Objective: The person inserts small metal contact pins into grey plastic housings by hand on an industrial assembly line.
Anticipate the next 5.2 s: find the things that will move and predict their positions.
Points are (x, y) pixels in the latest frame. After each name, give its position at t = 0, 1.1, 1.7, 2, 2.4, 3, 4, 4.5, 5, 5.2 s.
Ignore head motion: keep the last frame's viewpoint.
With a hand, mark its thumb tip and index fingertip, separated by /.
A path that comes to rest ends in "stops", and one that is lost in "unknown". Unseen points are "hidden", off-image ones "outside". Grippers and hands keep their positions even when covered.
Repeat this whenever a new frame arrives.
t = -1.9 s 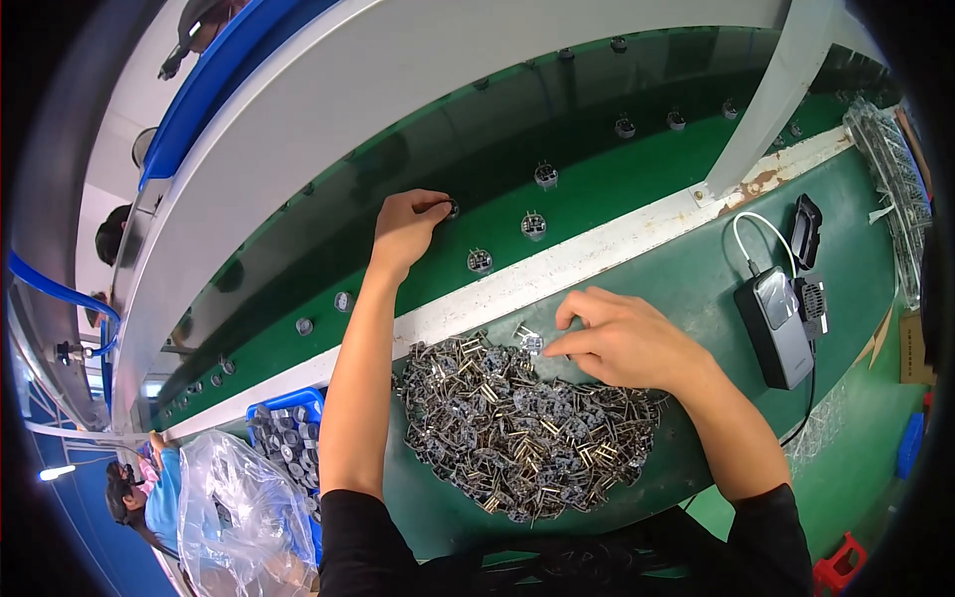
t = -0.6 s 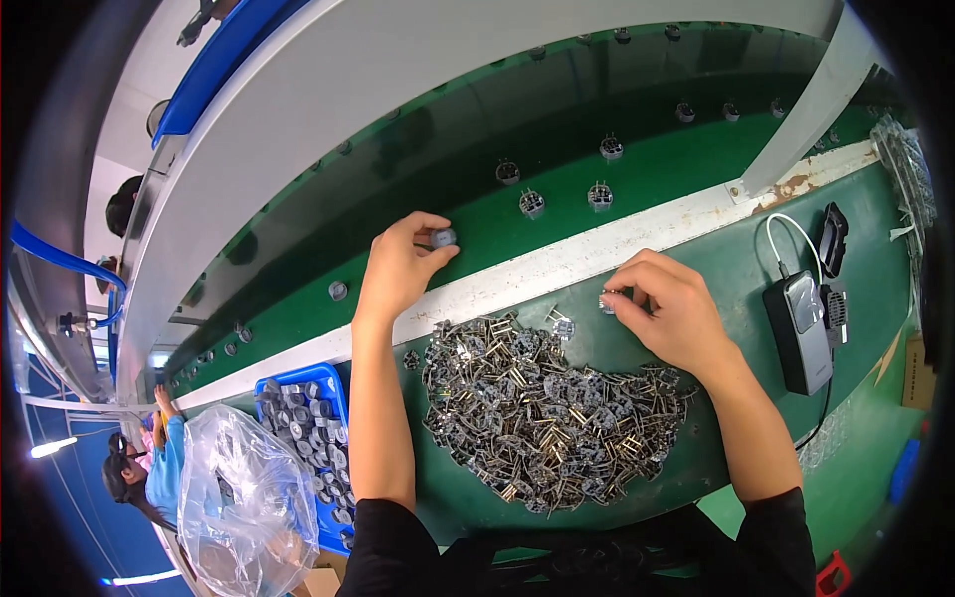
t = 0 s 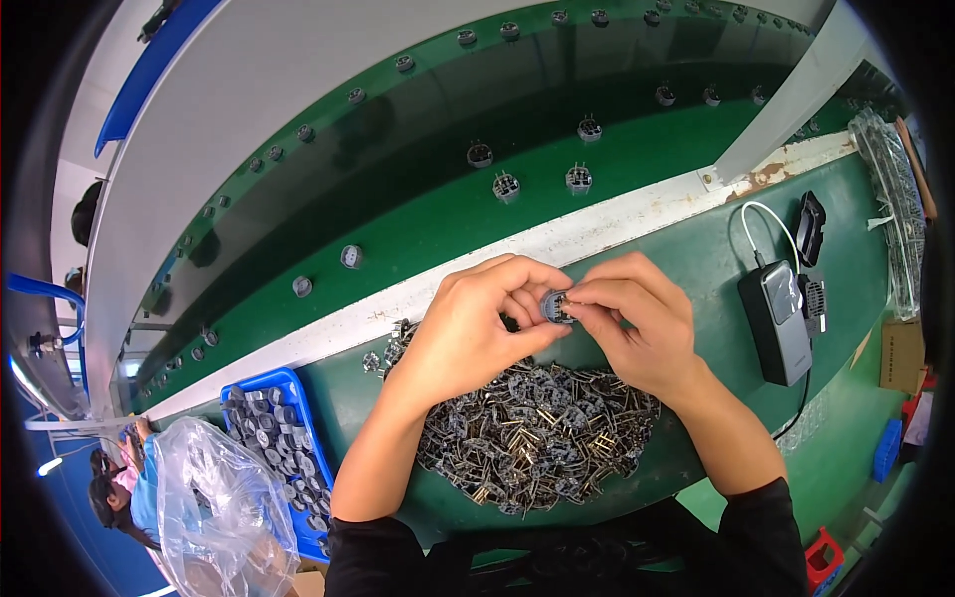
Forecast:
grey plastic housing: (554, 306) (491, 233) (542, 175) stops
grey plastic housing: (351, 257) (351, 257) (351, 257) (382, 232) (433, 226) (560, 298) (427, 220) (477, 210) stops
grey plastic housing: (301, 285) (301, 285) (301, 285) (301, 285) (301, 285) (301, 285) (349, 254) (363, 245) (356, 244) (364, 241)
metal contact pin insert: hidden hidden (571, 311) (570, 292) (583, 307) (567, 304) hidden hidden hidden hidden
metal contact pin insert: hidden hidden hidden hidden hidden hidden (551, 359) (571, 318) (585, 269) (583, 279)
left hand: (557, 333)/(560, 285) (492, 234)/(499, 212) (373, 223)/(374, 196) (393, 257)/(402, 220) (459, 250)/(457, 214) (568, 336)/(551, 283) (422, 217)/(416, 211) (367, 261)/(371, 220) (367, 255)/(359, 222) (375, 256)/(371, 224)
right hand: (571, 306)/(577, 295) (561, 319)/(543, 277) (582, 301)/(559, 283) (598, 296)/(569, 282) (605, 306)/(571, 284) (573, 308)/(576, 291) (570, 362)/(552, 357) (575, 336)/(564, 319) (599, 286)/(584, 272) (599, 283)/(589, 269)

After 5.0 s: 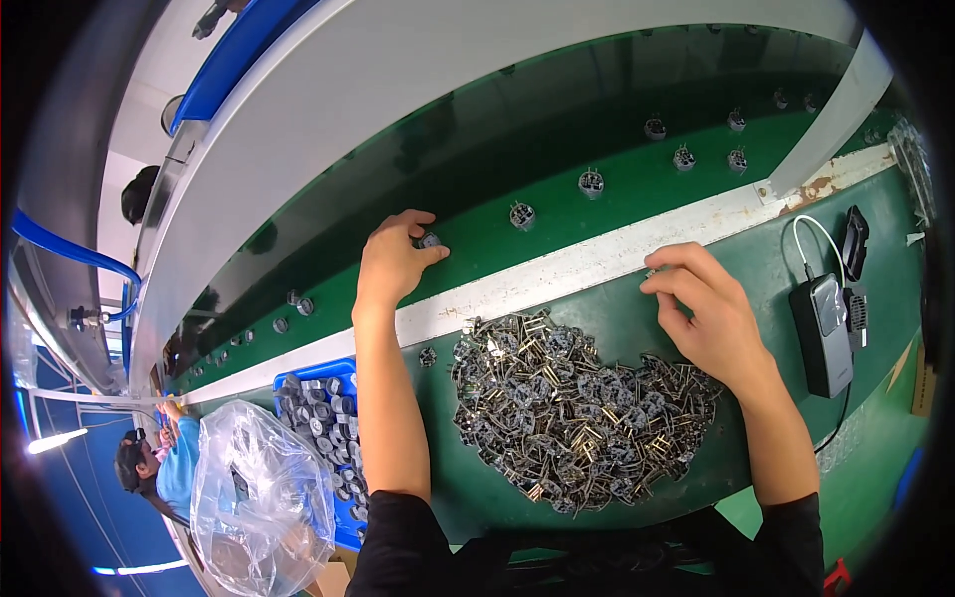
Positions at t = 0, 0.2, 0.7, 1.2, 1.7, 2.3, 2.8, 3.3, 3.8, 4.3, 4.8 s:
grey plastic housing: (428, 242) (438, 239) (615, 309) (616, 311) (467, 210) (560, 176) stops
grey plastic housing: hidden hidden hidden hidden hidden hidden hidden hidden (350, 394) (311, 406) (422, 398)
metal contact pin insert: (651, 275) (649, 284) (632, 308) hidden hidden hidden hidden hidden hidden hidden hidden
pile of metal contact pins: (575, 415) (575, 415) (575, 415) (575, 415) (575, 415) (554, 403) (567, 372) stops
left hand: (434, 254)/(426, 221) (442, 255)/(439, 224) (595, 325)/(638, 267) (613, 331)/(646, 277) (472, 201)/(471, 182) (568, 518)/(471, 450) (626, 469)/(547, 395) (335, 452)/(324, 438) (358, 402)/(346, 387) (300, 410)/(305, 390) (410, 419)/(407, 369)
right hand: (663, 292)/(651, 277) (663, 289)/(656, 275) (638, 314)/(640, 297) (632, 311)/(630, 298) (664, 507)/(672, 414) (652, 449)/(633, 373) (728, 355)/(729, 327) (762, 320)/(753, 311) (710, 388)/(708, 367) (686, 359)/(685, 338) (669, 367)/(671, 347)

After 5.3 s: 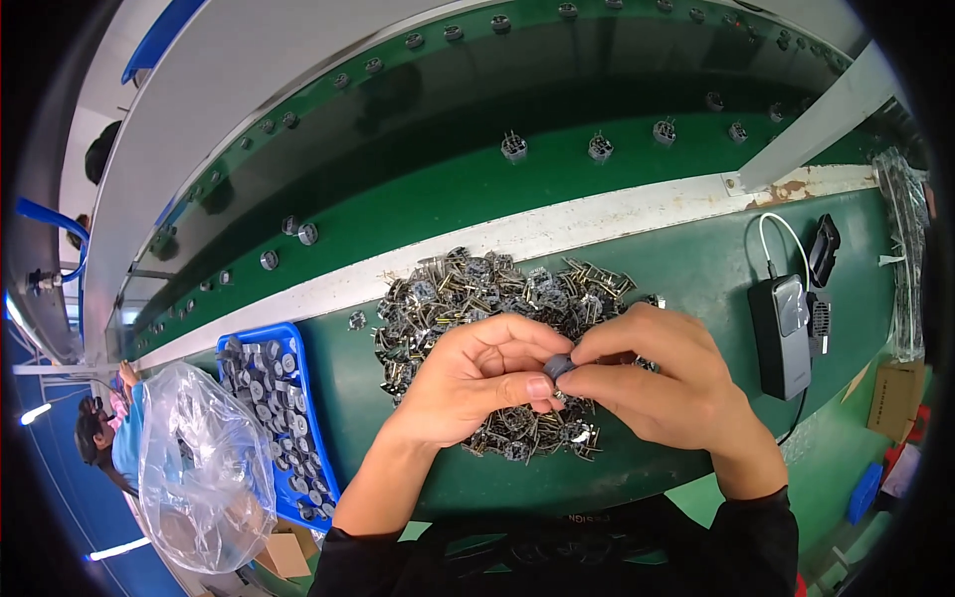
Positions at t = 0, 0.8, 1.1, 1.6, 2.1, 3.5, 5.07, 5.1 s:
grey plastic housing: (558, 367) (561, 336) (456, 164) hidden hidden (567, 137) stops
grey plastic housing: hidden hidden hidden hidden (254, 363) (623, 256) (496, 125) (496, 125)
metal contact pin insert: hidden hidden hidden (653, 280) (659, 260) (636, 290) hidden hidden
left hand: (539, 386)/(563, 333) (547, 339)/(563, 301) (452, 166)/(450, 155) (300, 241)/(301, 236) (269, 363)/(267, 347) (584, 265)/(603, 235) (458, 139)/(455, 127) (452, 144)/(449, 128)
right hand: (588, 394)/(580, 376) (603, 347)/(593, 304) (640, 273)/(638, 248) (658, 292)/(644, 270) (678, 264)/(665, 252) (639, 301)/(641, 280) (634, 281)/(623, 266) (636, 282)/(625, 267)

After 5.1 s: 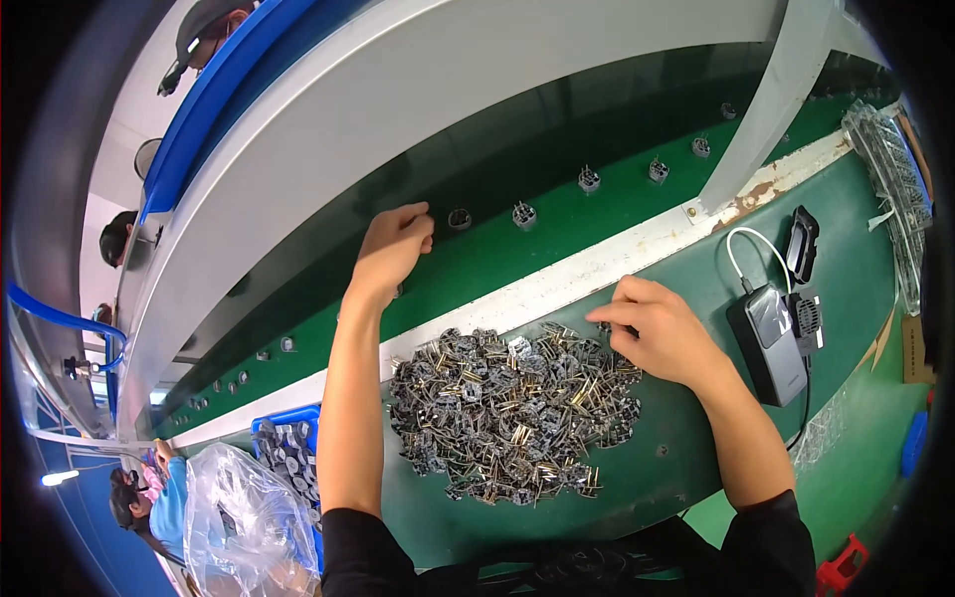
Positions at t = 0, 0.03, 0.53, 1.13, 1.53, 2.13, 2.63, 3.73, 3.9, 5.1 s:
grey plastic housing: hidden hidden (513, 303) (527, 338) (531, 343) (539, 348) (555, 361) (433, 256) stops
grey plastic housing: (349, 309) (349, 309) (349, 309) (349, 309) (349, 309) (349, 309) (349, 309) (349, 309) (467, 248) (574, 370)
metal contact pin insert: hidden hidden (592, 329) (589, 334) (590, 336) (590, 343) (582, 363) hidden hidden hidden
metal contact pin insert: hidden hidden hidden hidden hidden hidden hidden (602, 342) (601, 344) (590, 367)
left hand: (439, 227)/(436, 213) (435, 233)/(431, 216) (520, 324)/(523, 278) (537, 361)/(542, 313) (571, 364)/(573, 317) (572, 372)/(573, 321) (584, 384)/(585, 332) (390, 254)/(384, 233) (457, 252)/(450, 225) (558, 383)/(579, 342)
right hand: (614, 328)/(601, 317) (617, 329)/(603, 318) (603, 341)/(595, 321) (599, 335)/(593, 320) (599, 336)/(590, 317) (605, 340)/(603, 316) (586, 358)/(584, 346) (615, 347)/(615, 333) (615, 348)/(613, 335) (600, 363)/(600, 350)

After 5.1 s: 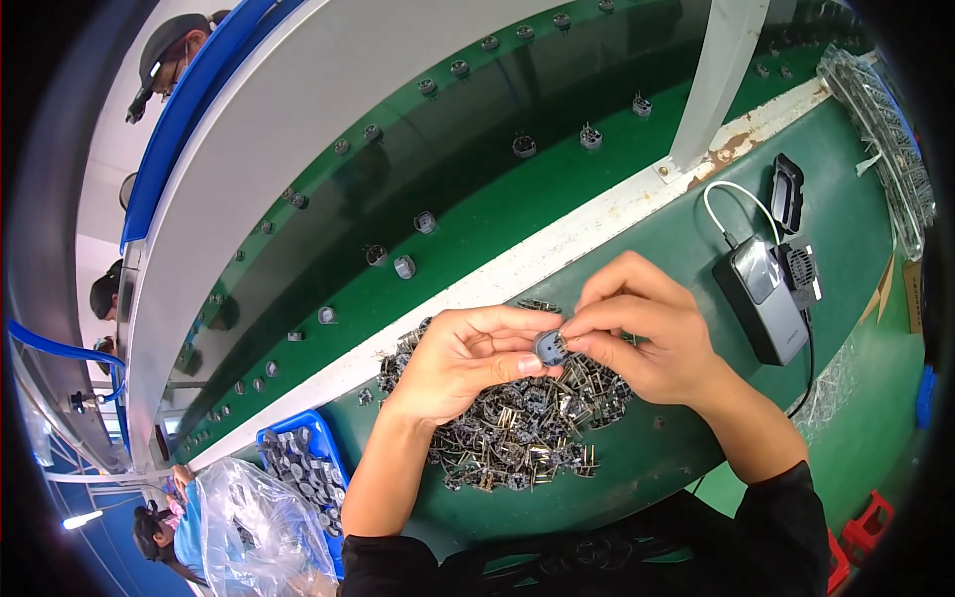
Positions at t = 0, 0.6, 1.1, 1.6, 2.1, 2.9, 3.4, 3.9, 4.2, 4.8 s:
grey plastic housing: (549, 348) (544, 354) (543, 337) (528, 337) (468, 269) (513, 233) (599, 157) stops
grey plastic housing: (404, 267) (404, 267) (404, 267) (404, 267) hidden hidden (471, 222) (515, 220) (552, 314) (555, 323)
left hand: (535, 363)/(554, 318) (541, 366)/(561, 316) (544, 354)/(559, 305) (549, 349)/(560, 304) (471, 257)/(475, 240) (513, 240)/(513, 230) (461, 213)/(459, 194) (512, 235)/(512, 205) (536, 318)/(557, 283) (550, 331)/(577, 305)
right hand: (576, 338)/(572, 324) (563, 349)/(562, 337) (568, 340)/(566, 331) (568, 334)/(563, 324) (578, 292)/(565, 272) (581, 303)/(578, 292) (593, 297)/(585, 292) (584, 295)/(578, 272) (588, 306)/(586, 289) (575, 333)/(576, 326)

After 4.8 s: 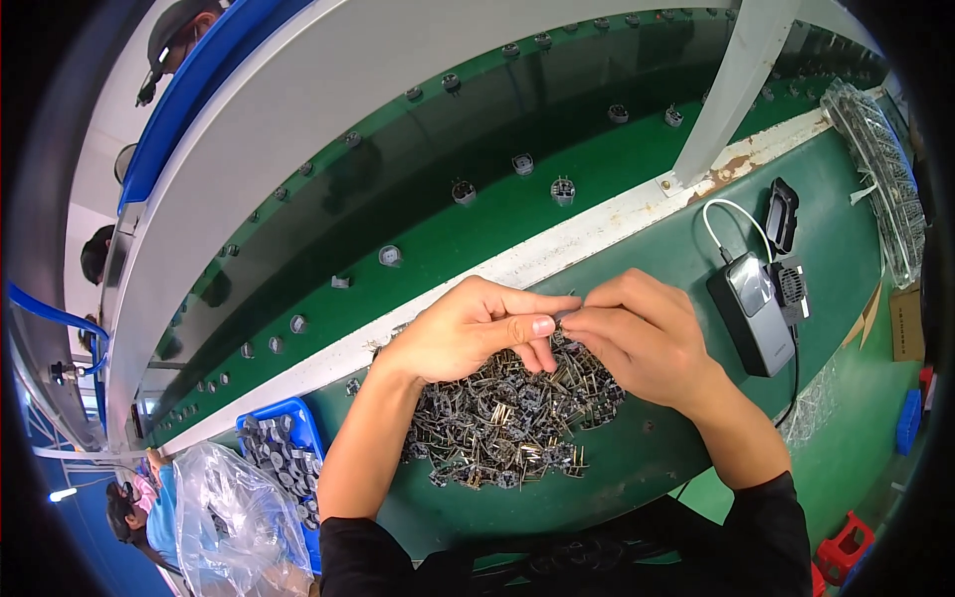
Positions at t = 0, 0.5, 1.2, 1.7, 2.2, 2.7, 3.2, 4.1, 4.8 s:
grey plastic housing: (557, 321) (559, 314) (563, 308) (524, 256) (536, 196) stops
grey plastic housing: (522, 164) (522, 164) (522, 164) (522, 164) (522, 164) (584, 128) (537, 277) (549, 312) (444, 179)
metal contact pin insert: hidden hidden hidden hidden (578, 280) (576, 276) (569, 312) (559, 324) hidden
left hand: (551, 328)/(576, 306) (560, 336)/(569, 286) (560, 329)/(569, 282) (518, 261)/(522, 238) (510, 190)/(498, 188) (582, 151)/(570, 138) (541, 324)/(543, 279) (558, 338)/(569, 293) (442, 174)/(431, 167)
right hand: (575, 332)/(579, 324) (582, 310)/(587, 301) (577, 304)/(582, 292) (591, 283)/(578, 267) (584, 292)/(576, 281) (594, 301)/(572, 289) (581, 315)/(577, 296) (574, 328)/(566, 305) (601, 306)/(597, 291)

